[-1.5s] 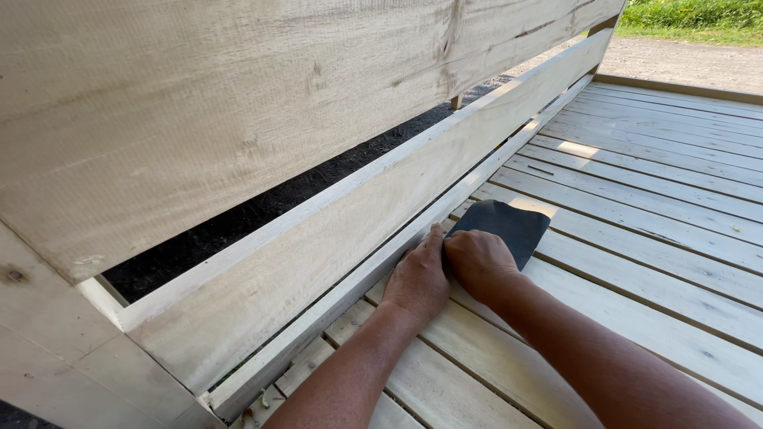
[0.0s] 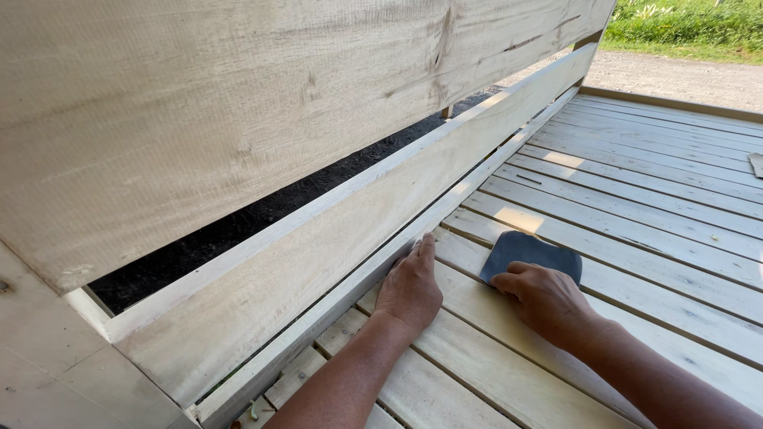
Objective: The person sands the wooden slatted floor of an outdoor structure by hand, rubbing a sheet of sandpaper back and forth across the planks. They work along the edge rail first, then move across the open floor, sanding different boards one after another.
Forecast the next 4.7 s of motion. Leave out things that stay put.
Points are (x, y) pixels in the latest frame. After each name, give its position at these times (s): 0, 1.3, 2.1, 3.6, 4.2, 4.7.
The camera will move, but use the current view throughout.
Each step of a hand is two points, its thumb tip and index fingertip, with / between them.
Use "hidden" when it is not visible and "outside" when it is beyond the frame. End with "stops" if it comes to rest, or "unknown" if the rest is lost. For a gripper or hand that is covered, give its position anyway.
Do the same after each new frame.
black sandpaper sheet: (533, 260) (494, 235) (528, 246) (501, 224) (507, 224) (665, 275)
left hand: (422, 273)/(422, 233) (421, 269)/(425, 238) (419, 271)/(423, 219) (461, 252)/(452, 217) (468, 243)/(456, 205) (472, 250)/(463, 210)
right hand: (508, 291)/(497, 286) (461, 269)/(463, 264) (488, 260)/(490, 257) (459, 230)/(475, 222) (470, 236)/(472, 221) (609, 278)/(631, 249)

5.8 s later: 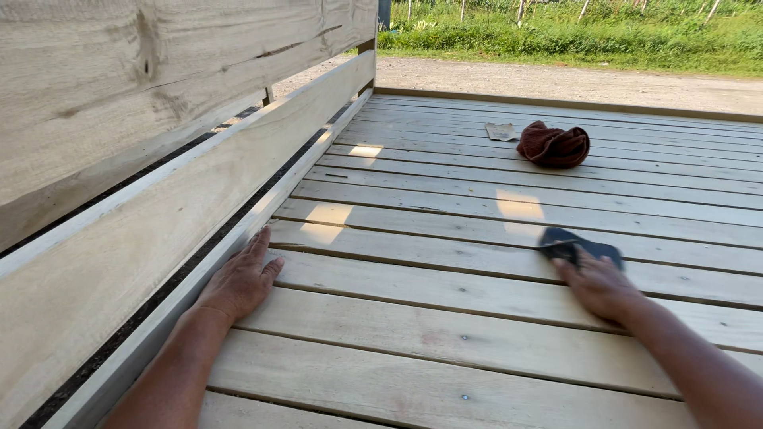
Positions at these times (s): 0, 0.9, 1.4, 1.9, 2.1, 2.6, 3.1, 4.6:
black sandpaper sheet: (581, 250) outside (609, 297) (562, 277) (586, 296) (586, 288) (583, 290) (493, 278)
left hand: (287, 256)/(267, 219) (327, 261)/(291, 231) (587, 317)/(591, 304) (582, 308)/(594, 299) (609, 335)/(625, 335) (622, 334)/(640, 335) (610, 332)/(632, 334) (508, 318)/(532, 320)
right hand: (552, 256)/(565, 262) (762, 306)/outside (658, 289)/(662, 275) (751, 289)/(729, 297) (753, 295)/(734, 299) (710, 294)/(707, 296) (689, 294)/(679, 295) (676, 300)/(654, 297)

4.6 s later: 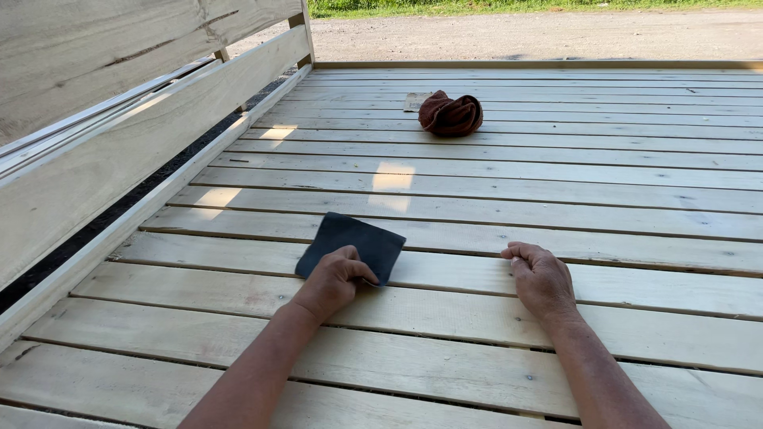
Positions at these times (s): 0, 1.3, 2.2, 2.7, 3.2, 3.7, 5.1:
black sandpaper sheet: (351, 248) (389, 250) (359, 248) (378, 248) (432, 253) (439, 253) (424, 291)
left hand: (365, 281)/(382, 282) (399, 281)/(419, 284) (365, 281)/(387, 282) (386, 283)/(405, 286) (441, 288)/(460, 292) (452, 285)/(467, 289) (442, 334)/(458, 338)

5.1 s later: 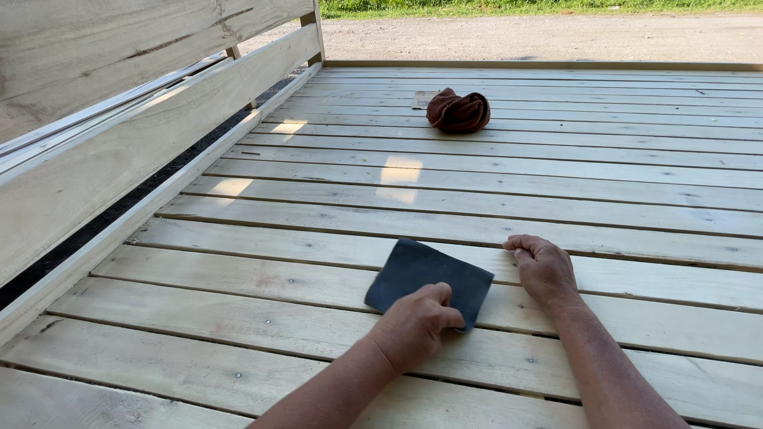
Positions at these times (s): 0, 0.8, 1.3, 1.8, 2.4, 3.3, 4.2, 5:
black sandpaper sheet: (428, 281) (389, 278) (372, 275) (359, 274) (385, 277) (358, 271) (435, 275) (354, 270)
left hand: (444, 324)/(461, 327) (408, 313)/(422, 321) (392, 311)/(407, 318) (365, 310)/(383, 314) (425, 310)/(429, 319) (385, 318)/(402, 310) (454, 325)/(454, 332) (377, 310)/(380, 319)

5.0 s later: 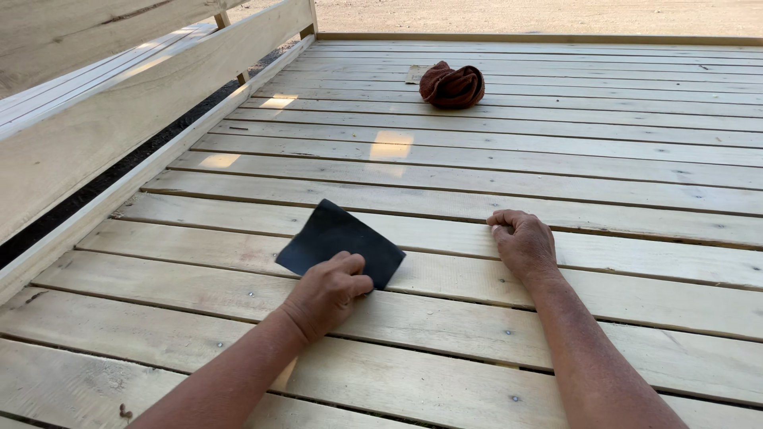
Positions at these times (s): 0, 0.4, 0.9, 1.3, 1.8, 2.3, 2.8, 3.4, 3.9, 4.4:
black sandpaper sheet: (340, 244) (379, 254) (421, 262) (411, 258) (431, 257) (440, 259) (476, 264) (467, 263) (442, 258) (354, 238)
left hand: (362, 284)/(366, 293) (400, 276)/(406, 281) (440, 297)/(453, 303) (427, 290)/(448, 295) (454, 290)/(469, 292) (462, 293)/(479, 294) (501, 299)/(511, 301) (494, 299)/(506, 302) (457, 292)/(471, 298) (381, 274)/(382, 279)
right hand: (496, 227)/(491, 224) (498, 227)/(492, 222) (503, 225)/(492, 222) (535, 199)/(520, 196) (572, 219)/(550, 219) (613, 226)/(592, 227) (603, 226)/(582, 230) (594, 227)/(576, 231) (592, 227)/(576, 231) (588, 228)/(575, 230)

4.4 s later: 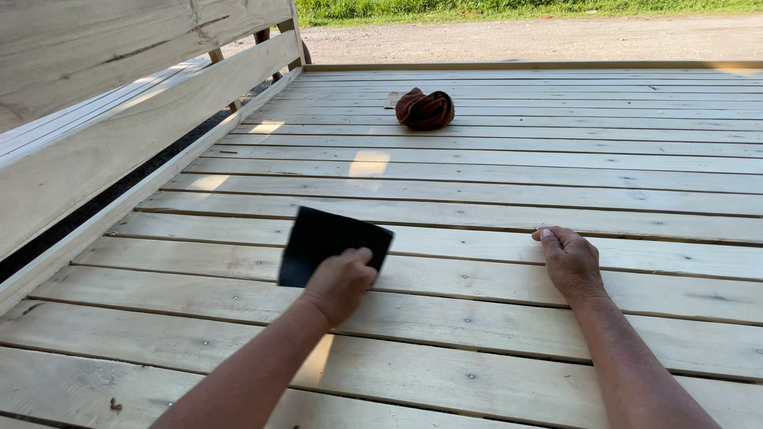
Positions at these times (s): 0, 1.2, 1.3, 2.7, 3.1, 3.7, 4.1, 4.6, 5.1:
black sandpaper sheet: (334, 247) (368, 258) (378, 248) (369, 245) (377, 247) (365, 246) (391, 249) (384, 245) (365, 251)
left hand: (359, 279)/(361, 284) (403, 287)/(415, 285) (414, 288)/(421, 291) (387, 289)/(381, 295) (394, 292)/(390, 297) (382, 289)/(376, 295) (410, 293)/(406, 299) (402, 292)/(395, 297) (384, 291)/(389, 296)

